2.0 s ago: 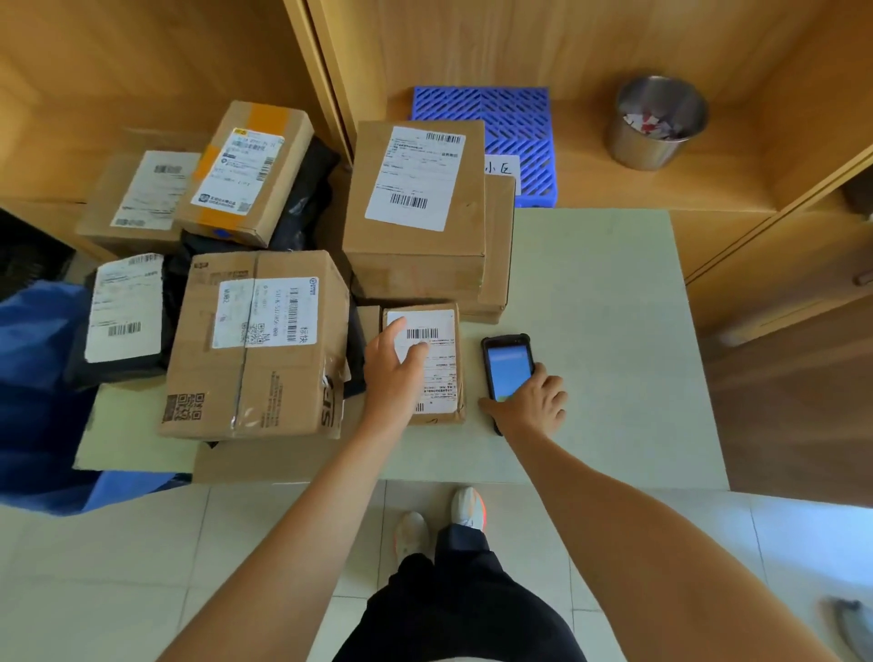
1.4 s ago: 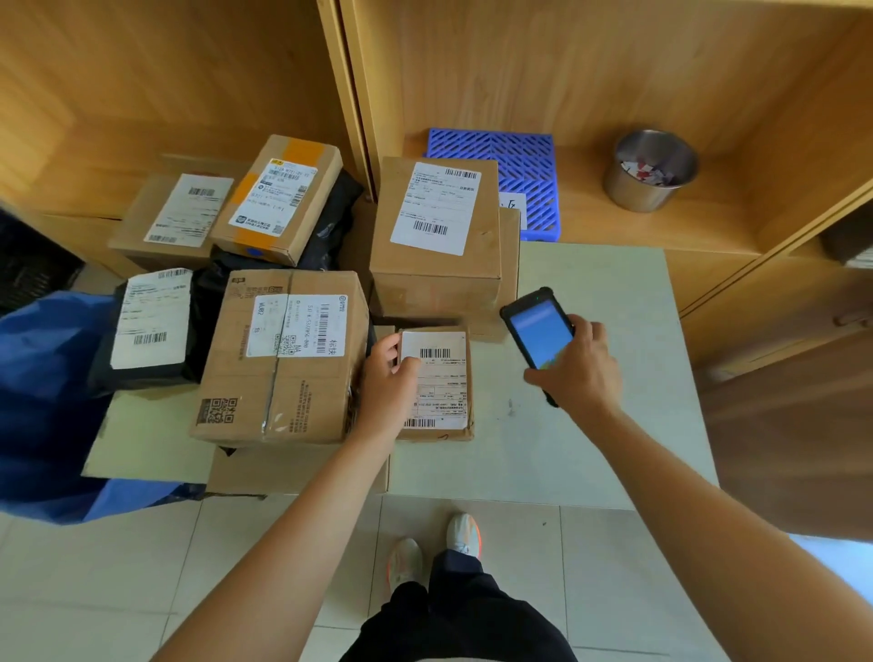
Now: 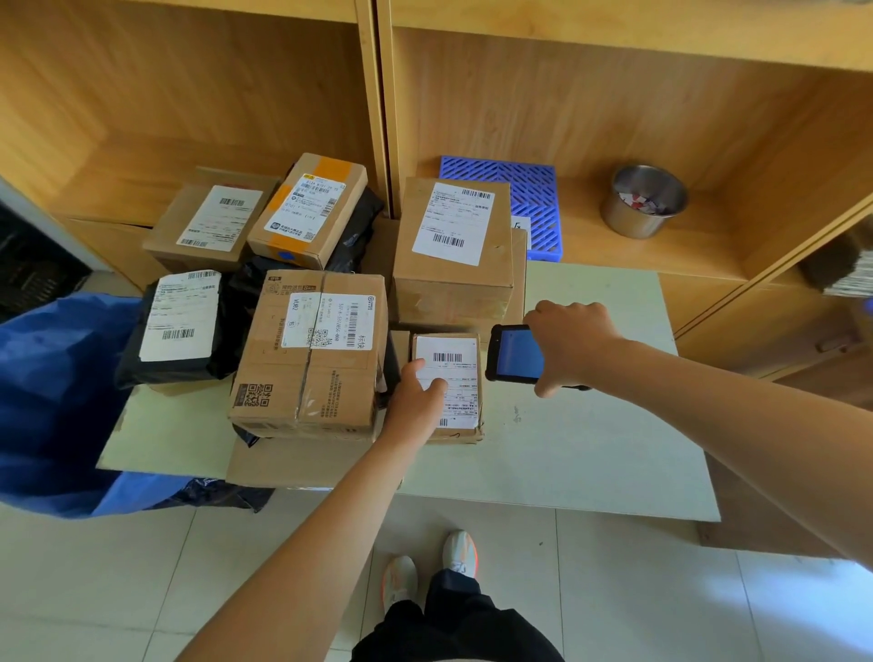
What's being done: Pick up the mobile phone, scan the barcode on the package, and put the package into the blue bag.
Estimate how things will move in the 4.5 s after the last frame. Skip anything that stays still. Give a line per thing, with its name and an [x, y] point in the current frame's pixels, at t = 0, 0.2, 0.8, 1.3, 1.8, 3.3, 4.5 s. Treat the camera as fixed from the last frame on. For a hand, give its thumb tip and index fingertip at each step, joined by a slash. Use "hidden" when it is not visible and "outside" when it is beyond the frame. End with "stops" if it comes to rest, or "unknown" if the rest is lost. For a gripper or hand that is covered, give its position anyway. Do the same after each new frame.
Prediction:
black mobile phone scanner: [525, 355] [505, 361] [510, 380] [554, 329] [341, 208] [33, 308] outside
small cardboard box with large white label: [446, 385] [447, 383] [466, 384] [496, 319] [147, 220] outside outside
left hand: [438, 382]/[423, 360] [442, 389]/[422, 365] [457, 374]/[449, 370] [490, 323]/[445, 290] [105, 227]/[70, 207] outside outside
right hand: [541, 389]/[543, 336] [515, 398]/[513, 339] [490, 397]/[510, 367] [533, 393]/[563, 301] [353, 298]/[379, 142] [63, 360]/[88, 271] outside

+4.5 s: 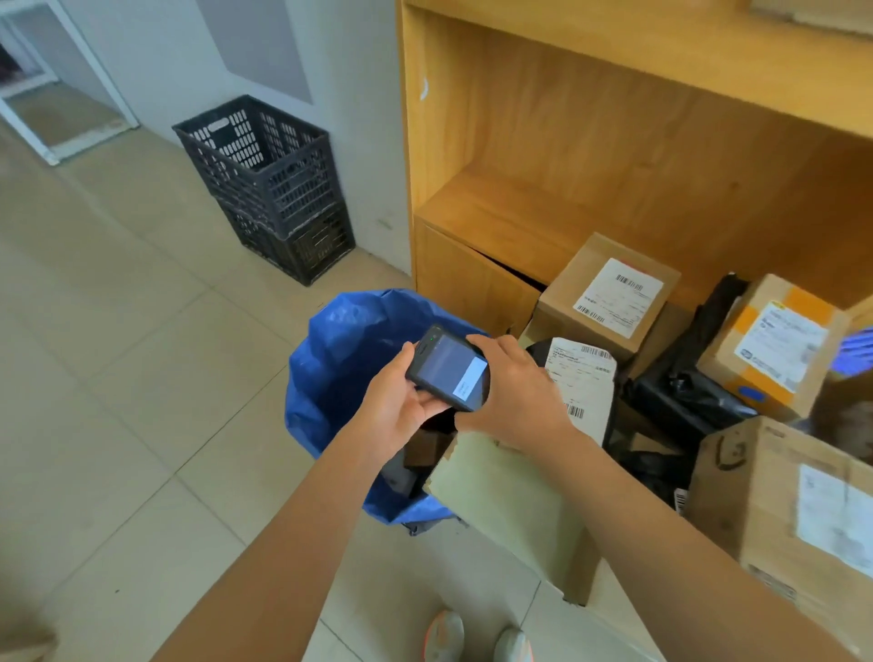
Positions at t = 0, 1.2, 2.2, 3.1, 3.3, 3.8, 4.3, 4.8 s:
black mobile phone scanner: [452, 370] outside outside outside outside outside outside outside
left hand: [414, 349]/[436, 350] [828, 464]/[775, 413] outside/[867, 451] outside outside [746, 457]/[741, 428] [756, 459]/[724, 443] [762, 458]/[730, 455]
right hand: [451, 419]/[471, 337] outside outside outside outside outside outside outside

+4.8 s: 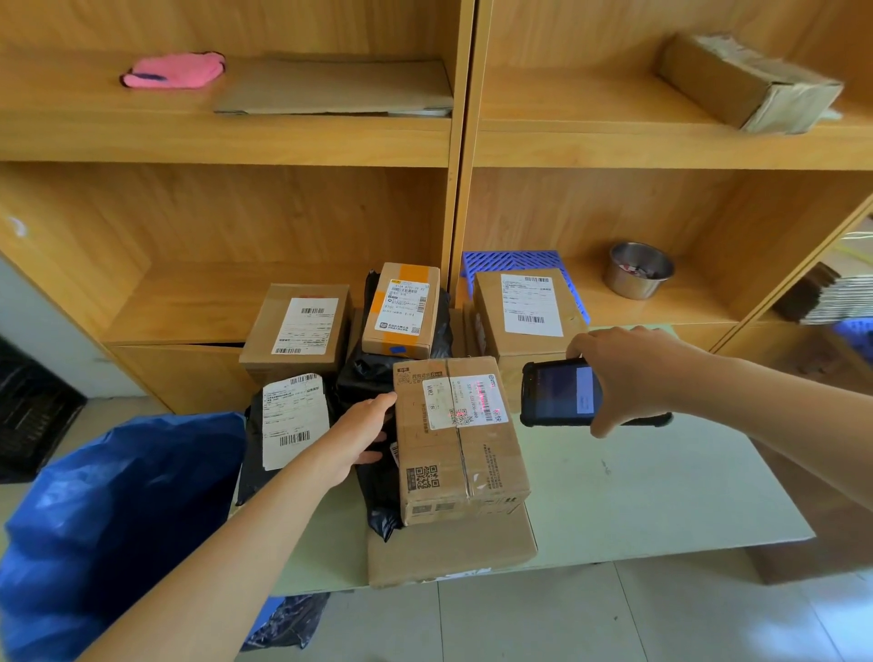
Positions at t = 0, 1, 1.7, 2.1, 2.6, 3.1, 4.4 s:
black mobile phone scanner: [567, 393] [499, 403] [284, 376] [76, 435] [117, 492] [128, 490] [345, 406]
taped cardboard box with QR code: [457, 437] [458, 436] [224, 439] outside [71, 540] [109, 563] hidden
left hand: [394, 392]/[394, 400] [402, 396]/[421, 412] [175, 414]/[189, 412] outside [33, 531]/[43, 528] [48, 502]/[54, 502] [251, 407]/[254, 411]
right hand: [583, 434]/[569, 358] [480, 422]/[501, 387] [260, 403]/[291, 356] [25, 468]/[98, 414] [84, 518]/[134, 471] [112, 525]/[152, 463] [365, 431]/[359, 382]

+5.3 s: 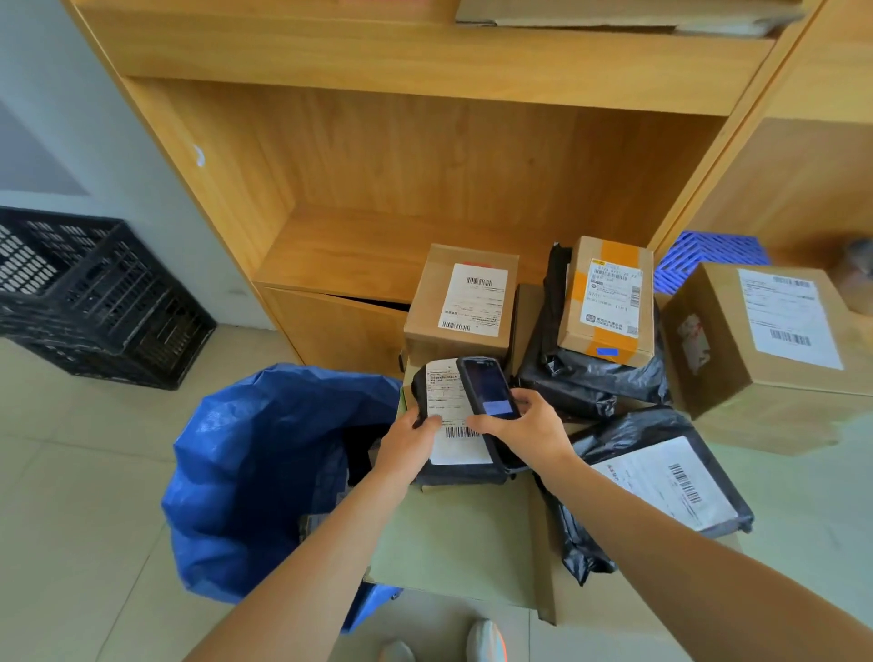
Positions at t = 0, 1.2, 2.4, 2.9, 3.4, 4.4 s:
black mobile phone scanner: [492, 404] [304, 446] [514, 402] [542, 425] [487, 402] [419, 395]
small black plastic parcel with white label: [458, 420] [309, 467] hidden [330, 483] stops
flat cardboard box with green edges: [392, 423] [392, 423] [459, 426] [461, 426] [461, 428] [417, 420]
left hand: [437, 415]/[437, 403] [248, 468]/[260, 458] [398, 396]/[406, 378] [402, 423]/[405, 435] [402, 420]/[400, 432] [356, 396]/[369, 399]
right hand: [467, 419]/[510, 389] [280, 471]/[317, 435] [537, 445]/[530, 372] [577, 455]/[554, 384] [492, 449]/[503, 380] [396, 418]/[433, 377]

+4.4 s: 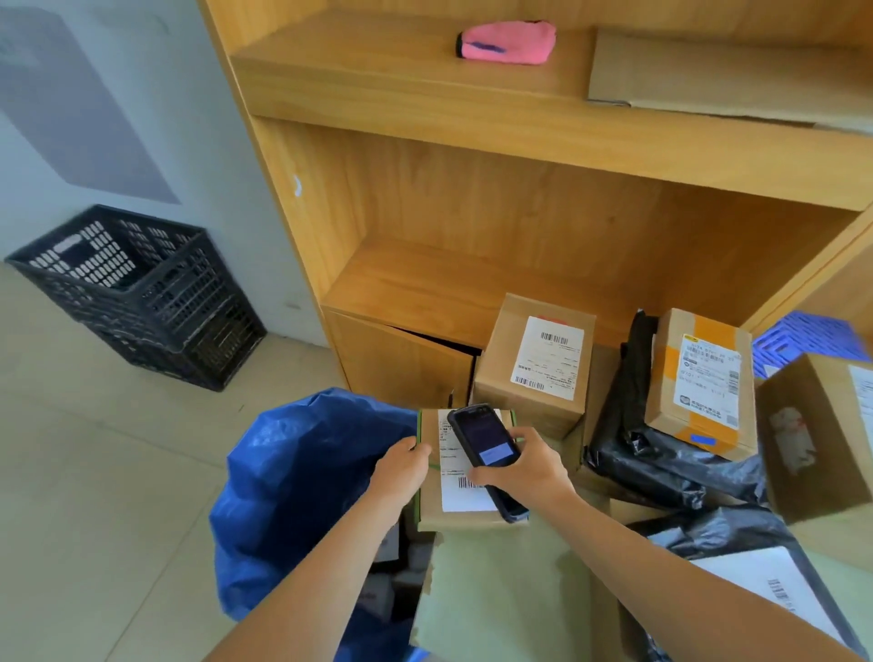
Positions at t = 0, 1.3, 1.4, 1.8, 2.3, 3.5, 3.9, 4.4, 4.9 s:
black mobile phone scanner: [488, 452] [378, 466] [391, 453] [523, 393] [821, 384] outside [801, 353] [760, 350] [567, 341]
flat cardboard box with green edges: [465, 467] [372, 550] stops
cardboard box with orange tape: [704, 382] [704, 382] [704, 382] [704, 382] [704, 382] [706, 380] [709, 379] [719, 363] [547, 367]
left hand: [427, 445]/[436, 448] [291, 460]/[286, 440] [319, 438]/[316, 420] [469, 346]/[474, 343] [673, 334]/[645, 340] [695, 343]/[685, 364] [688, 346]/[696, 359] [696, 343]/[693, 346] [505, 358]/[511, 351]
right hand: [466, 474]/[502, 434] [363, 492]/[398, 449] [378, 482]/[412, 436] [518, 435]/[537, 368] [845, 433]/[827, 352] outside [784, 379]/[811, 353] [743, 359]/[770, 341] [550, 360]/[577, 332]

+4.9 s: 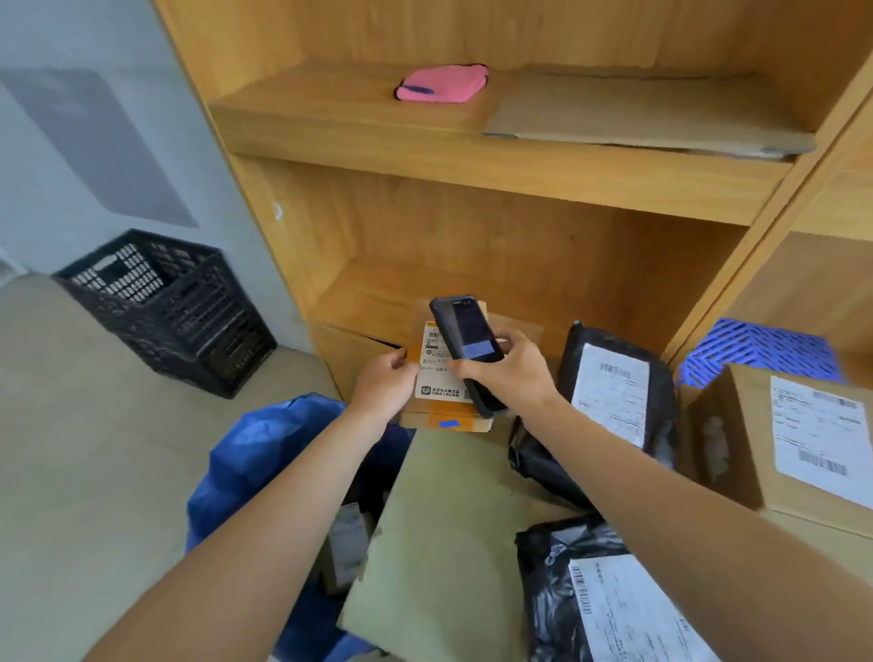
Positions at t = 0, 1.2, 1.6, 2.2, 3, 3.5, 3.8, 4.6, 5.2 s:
black mobile phone scanner: [471, 345] [410, 396] [644, 391] outside outside outside outside [698, 340] [330, 401]
cardboard box with orange tape: [447, 367] [331, 521] stops
large plain cardboard box with white label: [794, 444] [794, 444] [794, 444] [794, 444] [820, 463] [801, 458] [798, 454] [618, 359] [294, 412]
left hand: [416, 359]/[428, 354] [356, 381]/[356, 361] [553, 352]/[555, 369] [828, 421]/[785, 414] outside/[846, 416] [799, 424]/[750, 406] [794, 429]/[774, 428] [547, 323]/[544, 305] [244, 407]/[262, 388]
right hand: [449, 360]/[486, 338] [392, 427]/[434, 376] [633, 433]/[677, 368] outside outside outside outside [662, 359]/[717, 310] [304, 423]/[349, 386]

